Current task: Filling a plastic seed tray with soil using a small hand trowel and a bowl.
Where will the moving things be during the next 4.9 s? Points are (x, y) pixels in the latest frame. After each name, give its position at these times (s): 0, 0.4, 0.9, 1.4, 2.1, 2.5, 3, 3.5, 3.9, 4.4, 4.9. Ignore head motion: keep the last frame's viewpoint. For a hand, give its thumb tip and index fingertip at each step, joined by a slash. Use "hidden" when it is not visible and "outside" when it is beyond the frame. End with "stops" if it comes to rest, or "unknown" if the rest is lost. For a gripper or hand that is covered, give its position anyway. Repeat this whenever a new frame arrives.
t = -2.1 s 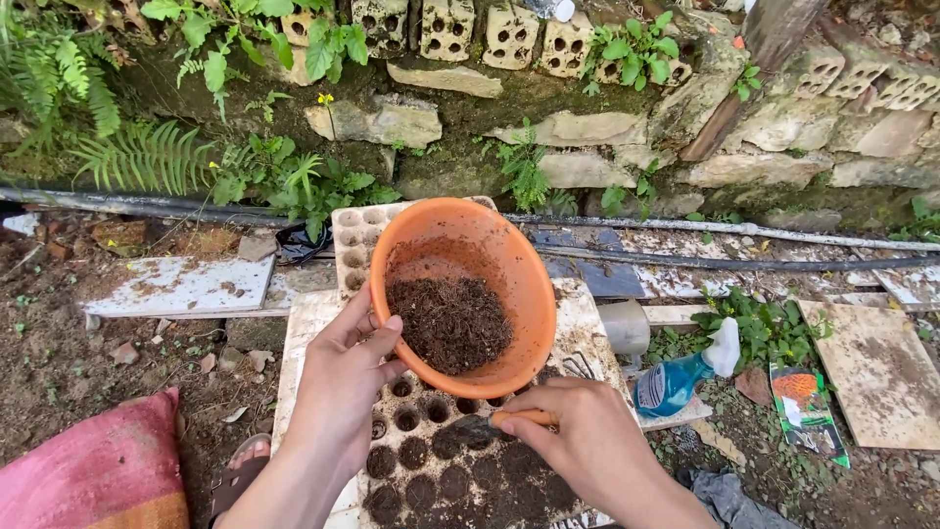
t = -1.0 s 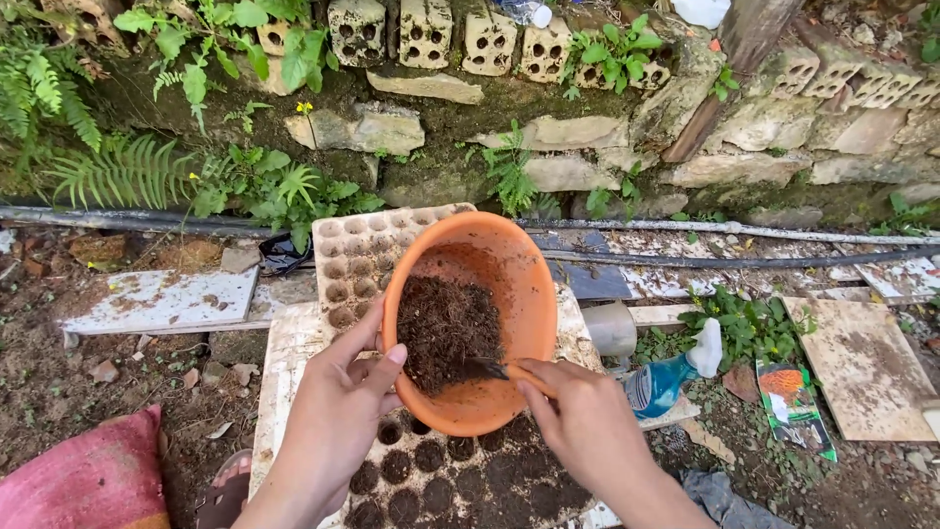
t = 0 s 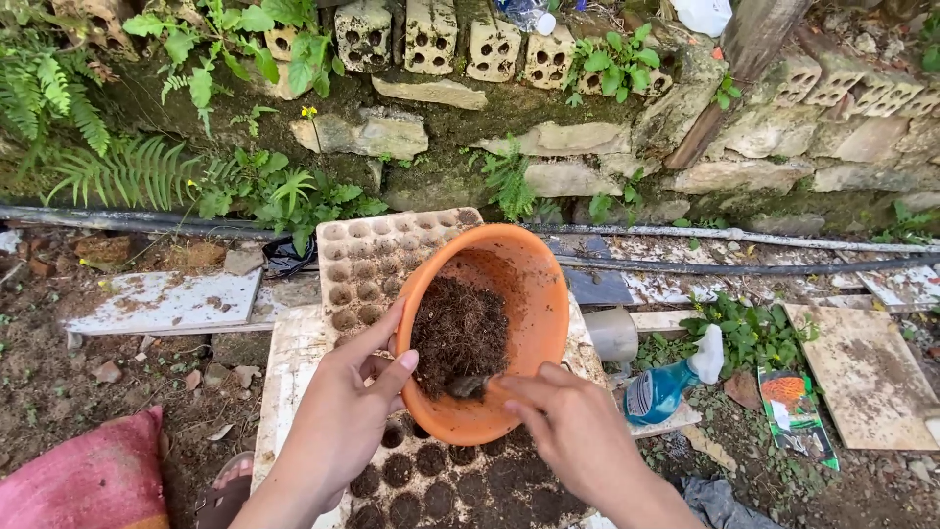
orange plastic bowl with soil: (482, 334) (480, 331) (474, 315) (471, 308) (477, 318) (473, 318) (434, 310) (423, 311) stops
small hand trowel with wooden handle: (492, 386) (514, 382) (512, 385) (506, 379) (492, 389) (500, 368) (522, 396) (457, 446) (454, 441) (468, 454) (456, 472)
left hand: (414, 358)/(406, 293) (423, 361)/(408, 297) (419, 343)/(406, 281) (415, 329)/(395, 274) (420, 342)/(397, 284) (413, 338)/(392, 282) (352, 318)/(354, 307) (316, 316)/(350, 317) (317, 314)/(349, 314) (316, 313)/(348, 307) (321, 311)/(355, 311)
right hand: (511, 404)/(491, 380) (525, 390)/(514, 377) (521, 396)/(502, 379) (543, 378)/(518, 380) (523, 385)/(512, 400) (533, 370)/(519, 379) (557, 406)/(535, 400) (473, 453)/(473, 446) (471, 459)/(462, 436) (483, 469)/(475, 454) (493, 490)/(490, 493)

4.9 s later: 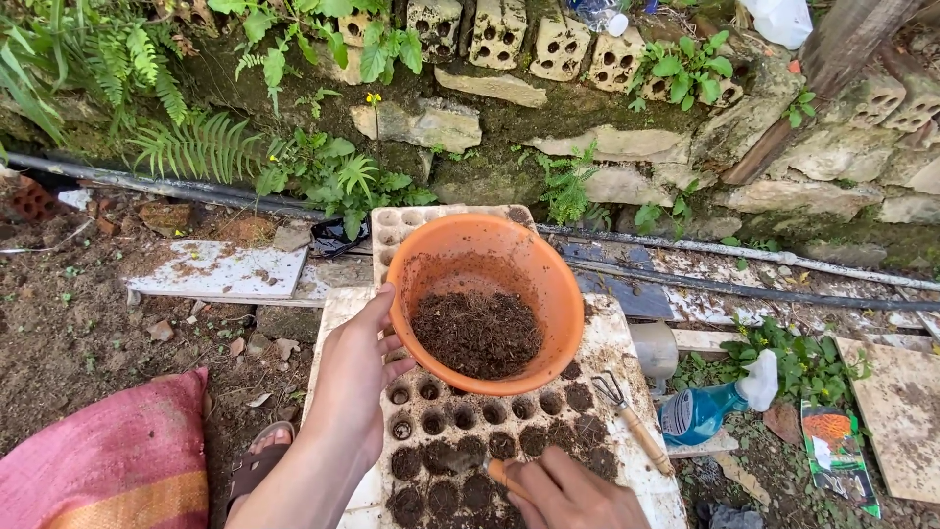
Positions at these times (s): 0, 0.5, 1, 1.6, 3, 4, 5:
small hand trowel with wooden handle: (493, 467) (482, 463) (476, 470) (502, 453) (531, 434) (493, 442) (495, 455)
right hand: (530, 491)/(528, 494) (501, 482)/(498, 478) (475, 470)/(504, 497) (516, 465)/(516, 469) (549, 441)/(543, 430) (506, 436)/(511, 443) (505, 450)/(503, 460)

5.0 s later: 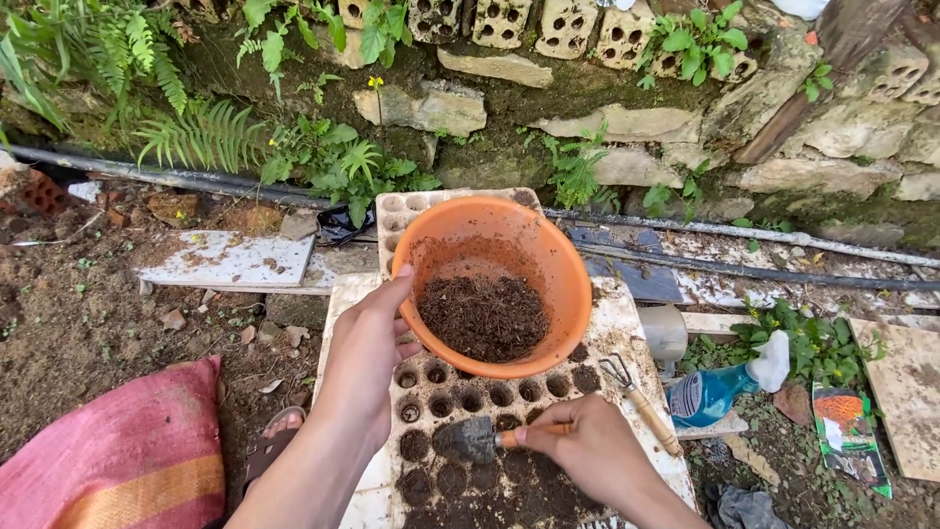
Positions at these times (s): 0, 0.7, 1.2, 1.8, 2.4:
small hand trowel with wooden handle: (502, 438) (486, 479) (488, 476) (491, 486) (485, 475)
right hand: (513, 433)/(511, 443) (481, 492)/(490, 491) (484, 486)/(490, 487) outside/(489, 484) (489, 488)/(487, 484)

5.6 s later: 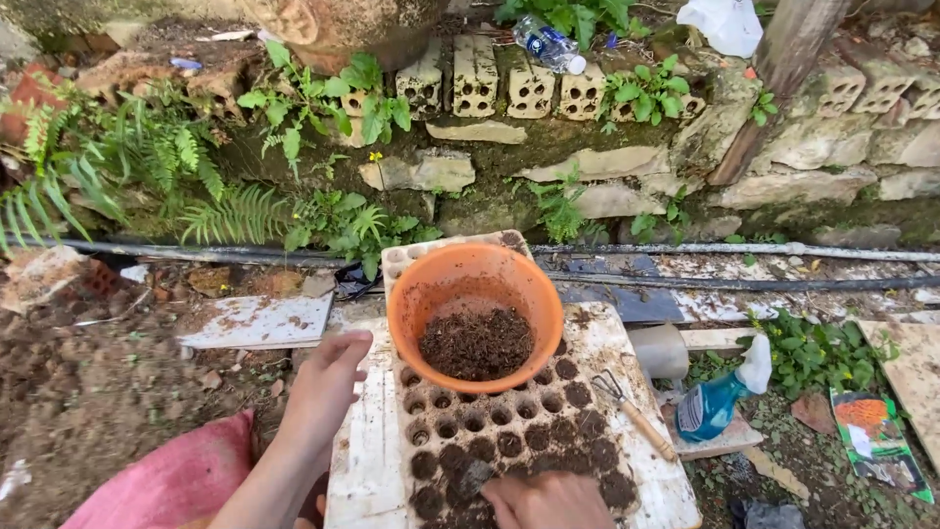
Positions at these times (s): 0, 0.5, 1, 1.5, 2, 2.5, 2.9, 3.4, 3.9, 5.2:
orange plastic bowl with soil: (476, 317) (465, 312) (500, 334) (503, 338) (504, 339) (502, 337) (500, 333) (504, 337) (512, 341) (510, 333)
small hand trowel with wooden handle: (486, 485) (540, 386) (550, 393) (536, 384) (522, 398) (550, 387) (525, 397) (529, 382) (538, 385) (537, 384)
left hand: (365, 332)/(372, 340) (388, 327)/(391, 319) (426, 336)/(429, 320) (430, 343)/(431, 330) (432, 342)/(433, 329) (429, 331)/(433, 320) (428, 331)/(431, 320) (431, 331)/(436, 321) (446, 336)/(446, 326) (445, 330)/(446, 312)
right hand: (486, 491)/(492, 505) (557, 402)/(554, 392) (566, 409)/(563, 388) (541, 403)/(534, 384) (529, 410)/(529, 391) (560, 405)/(548, 385) (538, 416)/(525, 391) (548, 405)/(524, 383) (543, 395)/(534, 380) (558, 383)/(544, 381)

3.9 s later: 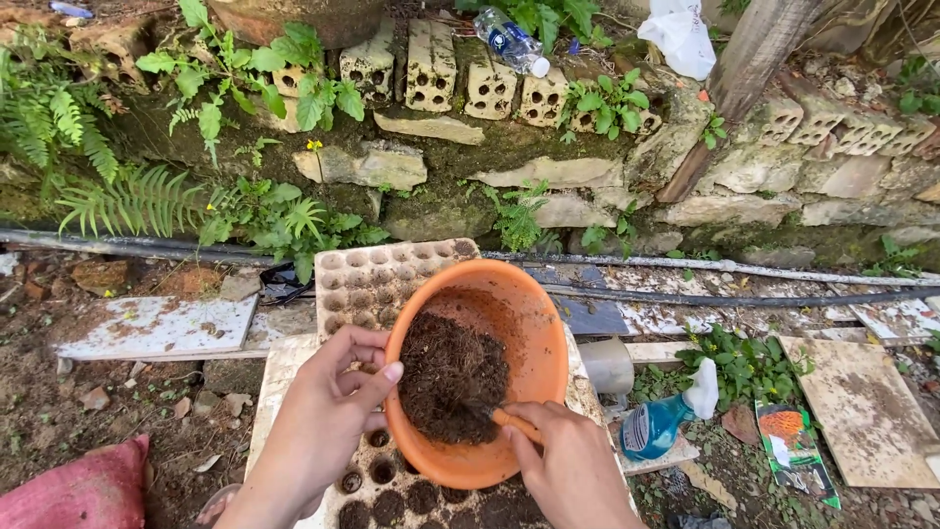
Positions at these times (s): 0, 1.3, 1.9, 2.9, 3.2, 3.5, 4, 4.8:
orange plastic bowl with soil: (476, 372) (474, 362) (453, 354) (429, 350) stops
small hand trowel with wooden handle: (501, 417) (501, 419) (512, 426) (478, 487) (426, 495) (416, 497) (456, 486) (415, 507)
left hand: (398, 367)/(399, 354) (397, 360)/(399, 336) (370, 356)/(365, 340) (340, 362)/(338, 336) (337, 351)/(335, 338) (337, 339)/(333, 342) stops
right hand: (507, 430)/(496, 410) (525, 419)/(509, 415) (527, 442)/(516, 423) (508, 482)/(493, 485) (443, 498)/(440, 495) (427, 504)/(420, 488) (476, 499)/(462, 479) (438, 519)/(411, 499)

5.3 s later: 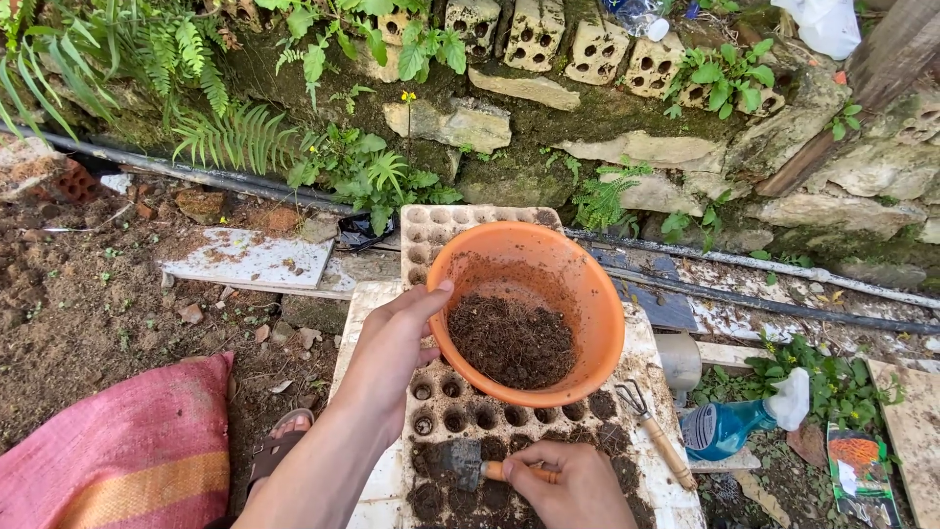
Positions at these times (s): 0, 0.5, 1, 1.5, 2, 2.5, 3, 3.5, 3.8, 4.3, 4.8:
small hand trowel with wooden handle: (491, 470) (480, 459) (480, 469) (494, 462) (486, 463) (501, 465) (490, 471) (493, 462) (488, 464) (587, 401) (571, 377)
left hand: (453, 286)/(440, 287) (455, 284)/(440, 285) (458, 287)/(443, 285) (457, 289)/(445, 288) (457, 295)/(440, 288) (454, 301)/(427, 286) (454, 298)/(428, 289) (451, 294)/(436, 286) (450, 293)/(437, 287) (450, 306)/(443, 291) (456, 312)/(429, 287)
right hand: (506, 465)/(502, 472) (502, 457)/(492, 457) (498, 466)/(490, 474) (503, 458)/(494, 450) (506, 448)/(499, 451) (519, 457)/(507, 464) (505, 457)/(504, 474) (509, 447)/(507, 463) (506, 450)/(504, 466) (618, 424)/(604, 408) (728, 384)/(718, 361)

